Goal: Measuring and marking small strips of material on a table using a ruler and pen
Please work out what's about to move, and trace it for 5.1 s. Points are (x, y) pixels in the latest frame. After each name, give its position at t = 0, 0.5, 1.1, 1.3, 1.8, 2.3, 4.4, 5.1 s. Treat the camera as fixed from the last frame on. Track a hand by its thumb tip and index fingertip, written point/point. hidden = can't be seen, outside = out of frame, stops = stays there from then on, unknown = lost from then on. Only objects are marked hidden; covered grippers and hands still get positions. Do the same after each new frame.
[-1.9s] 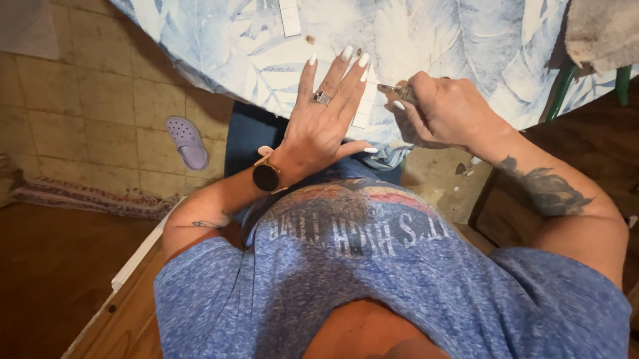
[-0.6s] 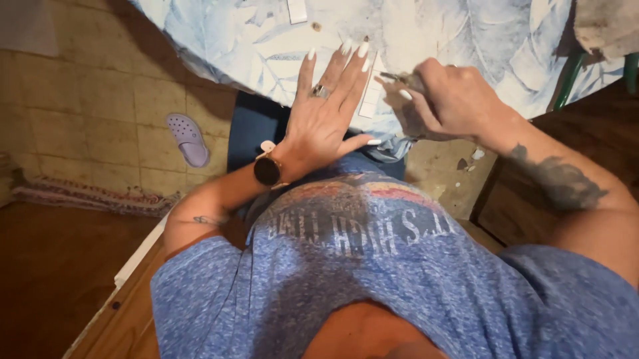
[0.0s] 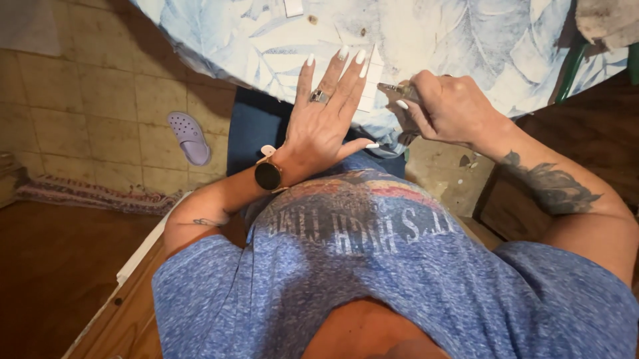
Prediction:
glass cutter with translucent handle: (408, 92) (408, 92) (403, 90) (395, 89) (403, 103) (402, 105) (465, 116) (443, 48)
long white glass strip: (370, 83) (372, 83) (371, 84) (371, 85) (370, 82) (371, 81) hidden outside
left hand: (374, 145)/(367, 70) (376, 144)/(367, 70) (370, 145)/(367, 71) (376, 144)/(367, 74) (370, 151)/(358, 88) (370, 152)/(361, 85) unknown
right hand: (408, 102)/(421, 92) (408, 103)/(421, 93) (401, 101)/(418, 96) (393, 100)/(412, 94) (401, 114)/(419, 105) (400, 116)/(418, 108) (453, 119)/(456, 119) (460, 11)/(426, 4)

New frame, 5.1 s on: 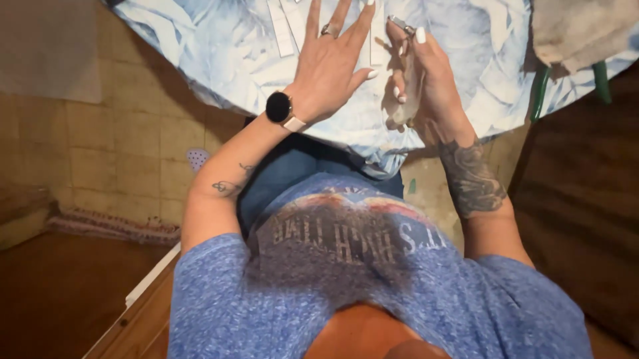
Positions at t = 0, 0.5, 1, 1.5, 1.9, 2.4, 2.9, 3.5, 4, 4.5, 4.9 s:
glass cutter with translucent handle: (410, 70) (382, 131) (389, 85) (387, 81) (387, 83) (387, 83) (384, 80) (380, 81) (384, 77) (386, 89) (386, 91)
pointed white glass strip: (377, 40) (347, 92) (349, 88) stops
left hand: (377, 71)/(372, 5) (340, 113)/(346, 66) (351, 132)/(342, 66) (358, 135)/(344, 62) (357, 134)/(344, 60) (354, 134)/(344, 60) (361, 139)/(345, 63) (360, 139)/(347, 63) (361, 133)/(346, 64) (361, 141)/(343, 70) (359, 142)/(344, 70)
right hand: (417, 40)/(394, 38) (378, 107)/(373, 114) (396, 92)/(402, 82) (391, 89)/(395, 79) (391, 90)/(397, 82) (388, 92)/(397, 81) (384, 90)/(399, 84) (382, 90)/(396, 83) (383, 87)/(394, 83) (386, 97)/(397, 88) (385, 99)/(396, 89)

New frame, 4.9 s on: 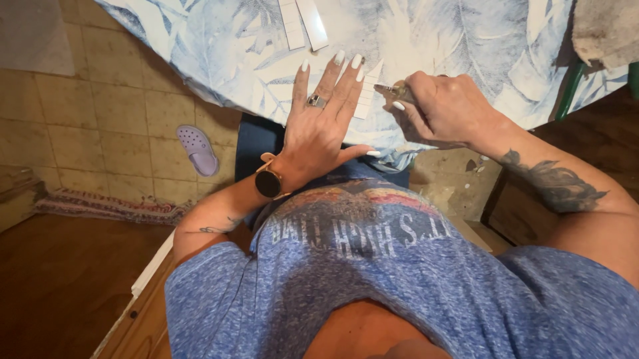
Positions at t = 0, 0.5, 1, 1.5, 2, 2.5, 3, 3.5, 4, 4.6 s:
glass cutter with translucent handle: (404, 93) (403, 92) (404, 92) (402, 90) (392, 90) (405, 97) (401, 101) (398, 100) (389, 97) (400, 107)
left hand: (373, 151)/(361, 74) (375, 151)/(360, 75) (374, 154)/(361, 75) (378, 153)/(362, 74) (380, 155)/(363, 76) (376, 159)/(360, 85) (375, 159)/(359, 85) (374, 159)/(360, 84) (378, 158)/(360, 85) (374, 160)/(357, 93)
right hand: (402, 103)/(415, 91) (400, 104)/(413, 93) (402, 104)/(414, 90) (398, 103)/(417, 95) (391, 102)/(410, 95) (401, 110)/(419, 97) (400, 113)/(412, 99) (400, 112)/(415, 102) (386, 109)/(405, 100) (400, 118)/(413, 107)

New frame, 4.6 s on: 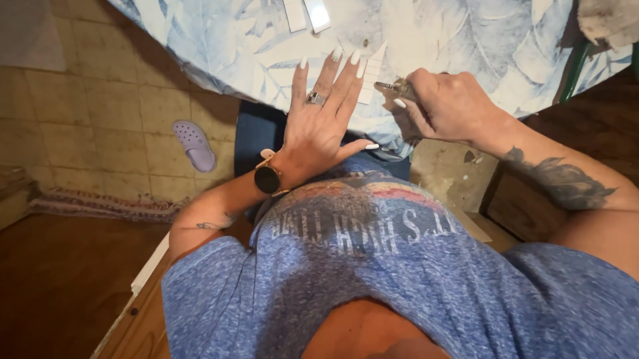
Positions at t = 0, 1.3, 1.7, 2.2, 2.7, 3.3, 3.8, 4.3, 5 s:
glass cutter with translucent handle: (404, 90) (393, 88) (404, 92) (401, 97) (398, 99) (437, 77) (410, 86) (398, 37) outside
left hand: (380, 144)/(361, 74) (382, 147)/(363, 74) (372, 144)/(355, 79) (376, 150)/(361, 82) (379, 152)/(363, 82) (359, 145)/(338, 90) (345, 140)/(330, 101) (329, 132)/(315, 93) (293, 99)/(272, 57)
right hand: (405, 100)/(418, 89) (396, 100)/(412, 91) (405, 102)/(417, 91) (403, 107)/(417, 99) (398, 109)/(413, 101) (429, 74)/(425, 70) (408, 58)/(411, 73) outside/(417, 37) outside

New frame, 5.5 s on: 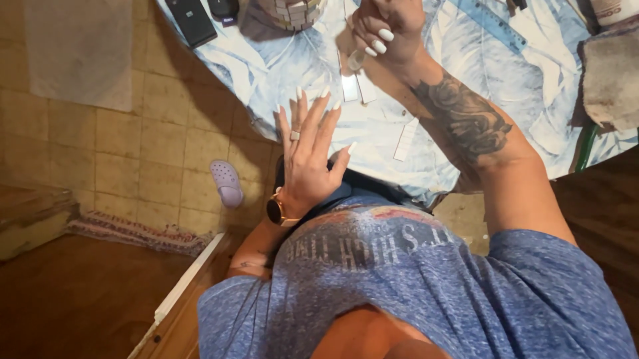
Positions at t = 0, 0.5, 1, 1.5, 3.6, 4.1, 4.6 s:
glass cutter with translucent handle: (367, 48) (355, 48) (379, 26) (366, 3) (600, 96) stops
black-handled pliers: (517, 4) (517, 4) (517, 4) (517, 4) (517, 4) (517, 4) outside
left hand: (347, 145)/(340, 111) (346, 140)/(337, 107) (347, 140)/(339, 106) (349, 137)/(344, 104) (485, 50)/(559, 40) (471, 82)/(500, 50) (469, 168)/(423, 186)
right hand: outside/(387, 37) (362, 16)/(375, 42) outside/(405, 10) outside (596, 202)/outside (503, 204)/(543, 120) outside

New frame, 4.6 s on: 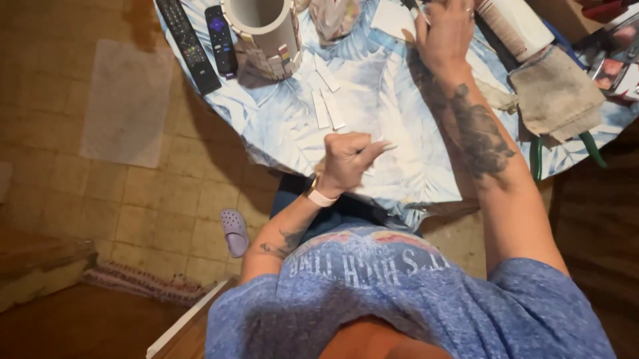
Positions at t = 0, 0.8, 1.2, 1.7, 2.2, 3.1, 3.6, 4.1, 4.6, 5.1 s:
pointed white glass strip: (372, 154) (372, 154) (372, 154) (372, 154) (381, 131) (384, 144) (386, 140) (384, 144) stops
black-handled pliers: (420, 10) (442, 74) (454, 107) (441, 107) (425, 137) (422, 139) (427, 138) (424, 141) stops
left hand: (389, 143)/(361, 165) (361, 169)/(360, 134) (374, 186)/(375, 134) (379, 173)/(375, 125) (388, 149)/(372, 116) (391, 160)/(375, 122) (379, 147)/(388, 125) (378, 154)/(387, 127) stops

